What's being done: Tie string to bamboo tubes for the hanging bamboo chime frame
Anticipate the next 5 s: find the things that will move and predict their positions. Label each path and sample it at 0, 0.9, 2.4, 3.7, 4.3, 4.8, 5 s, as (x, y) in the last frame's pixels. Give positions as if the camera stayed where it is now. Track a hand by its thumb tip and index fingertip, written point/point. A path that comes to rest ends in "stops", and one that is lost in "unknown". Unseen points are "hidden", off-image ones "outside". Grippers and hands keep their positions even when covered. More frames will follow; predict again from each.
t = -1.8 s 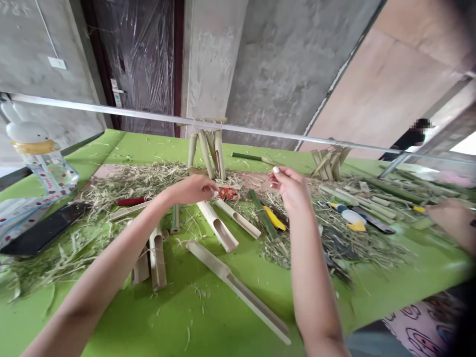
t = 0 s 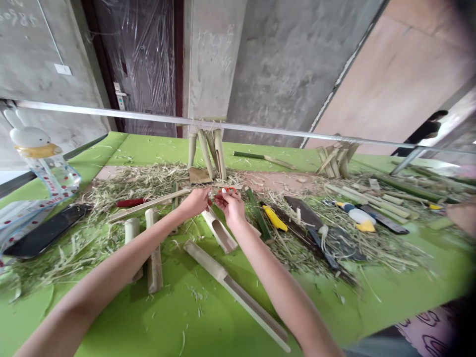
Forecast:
thin string: (215, 190) (222, 190) stops
left hand: (206, 197)/(215, 195) (222, 191)/(217, 204) unknown

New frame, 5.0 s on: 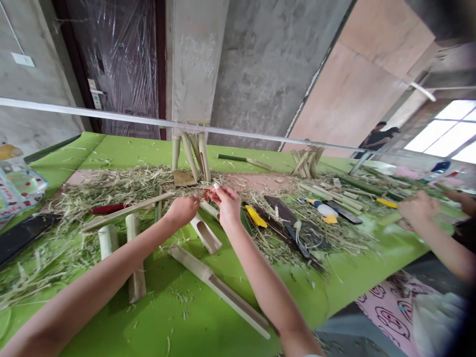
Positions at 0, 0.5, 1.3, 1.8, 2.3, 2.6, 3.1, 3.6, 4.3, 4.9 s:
thin string: (207, 192) (205, 195) (206, 196) (207, 195) (205, 195) (210, 192) (214, 193) (219, 200) (219, 203) hidden
left hand: (194, 202)/(195, 201) (202, 205)/(203, 213) (205, 207)/(204, 213) (208, 204)/(209, 207) (199, 206)/(204, 209) (203, 205)/(204, 212) (207, 208)/(207, 216) (216, 214)/(210, 220) (214, 215)/(212, 221) (153, 164)/(158, 166)
right hand: (215, 185)/(216, 188) (207, 190)/(204, 189) (207, 191)/(205, 192) (208, 190)/(205, 192) (207, 190)/(203, 194) (216, 184)/(213, 185) (218, 189)/(218, 184) (226, 192)/(230, 189) (228, 188)/(231, 188) (215, 204)/(216, 198)

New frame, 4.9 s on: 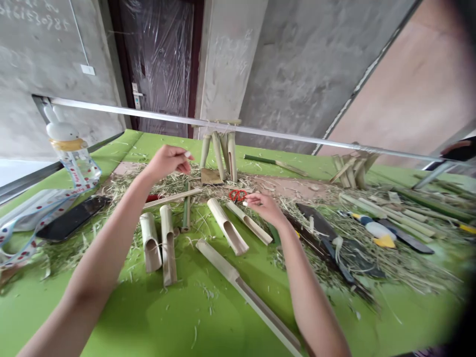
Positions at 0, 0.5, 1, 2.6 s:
wide slant-cut bamboo tube: (228, 226) (226, 225) (264, 189) (182, 182)
narrow slant-cut bamboo tube: (250, 222) (250, 222) (250, 222) (282, 203)
left hand: (188, 159)/(192, 161) (150, 171)/(154, 174) (148, 144)/(135, 141) (196, 179)/(194, 167)
right hand: (244, 204)/(245, 198) (224, 222)/(231, 221) (268, 187)/(264, 189) (299, 220)/(303, 221)

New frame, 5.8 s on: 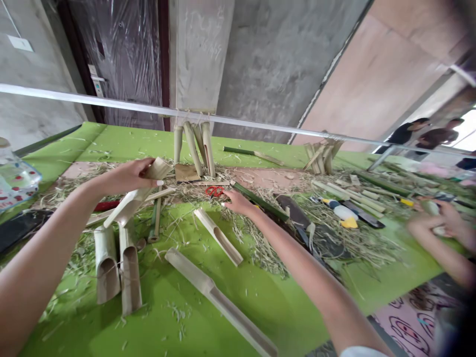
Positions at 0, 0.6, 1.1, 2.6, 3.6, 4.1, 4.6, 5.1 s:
wide slant-cut bamboo tube: hidden hidden (153, 175) (192, 237) (192, 237) (198, 242) (196, 236) (196, 236)
thin string: hidden hidden hidden hidden hidden (309, 156) (220, 143) (215, 152)
right hand: (224, 203)/(221, 193) (253, 199)/(250, 195) (257, 241)/(254, 243) (259, 228)/(256, 231) (288, 200)/(286, 202) (305, 148)/(309, 150) (226, 134)/(230, 135) (218, 148)/(220, 147)

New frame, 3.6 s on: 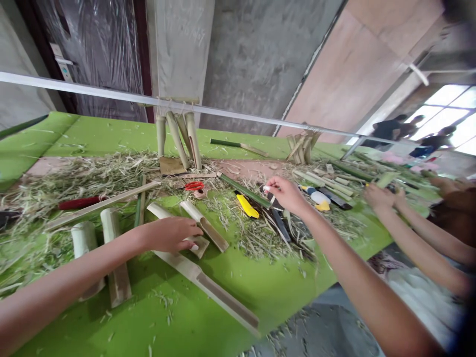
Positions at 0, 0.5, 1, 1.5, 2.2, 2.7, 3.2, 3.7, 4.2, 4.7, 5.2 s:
thin string: hidden (285, 145) (200, 132) (196, 143) (167, 150) (158, 142) (172, 145) (167, 152) (167, 151) (155, 154) (151, 155)
left hand: (192, 244)/(203, 236) (198, 224)/(207, 209) (165, 168)/(173, 175) (142, 148)/(142, 139) (145, 152)/(143, 147) (137, 142)/(138, 138) (158, 157)/(166, 139) (156, 164)/(175, 147) (158, 165)/(171, 147) (155, 146)/(163, 150) (152, 148)/(154, 159)
right hand: (269, 189)/(267, 190) (281, 137)/(285, 139) (204, 123)/(209, 124) (199, 139)/(202, 138) (187, 149)/(184, 148) (181, 137)/(178, 138) (183, 138)/(179, 139) (169, 153)/(161, 153) (167, 156)/(161, 166) (160, 161)/(153, 168) (163, 169)/(154, 179)

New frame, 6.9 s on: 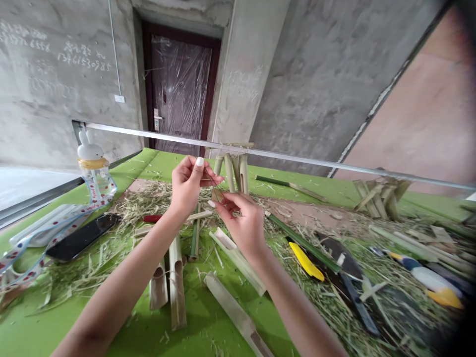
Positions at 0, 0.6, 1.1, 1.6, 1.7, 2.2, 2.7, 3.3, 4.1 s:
thin string: (213, 182) (213, 184) (214, 183) (213, 182) (214, 183) (215, 182) (216, 187) (191, 251) (153, 348)
left hand: (205, 156)/(205, 168) (206, 156)/(204, 168) (207, 156)/(205, 169) (201, 154)/(200, 167) (206, 156)/(204, 169) (208, 158)/(205, 171) (206, 158)/(205, 171) (192, 291)/(214, 266) outside/(140, 347)
right hand: (215, 202)/(215, 197) (217, 202)/(215, 199) (219, 201)/(214, 201) (215, 205)/(215, 193) (218, 203)/(217, 191) (227, 198)/(217, 196) (229, 200)/(217, 210) (228, 267)/(230, 284) (297, 263)/(298, 262)

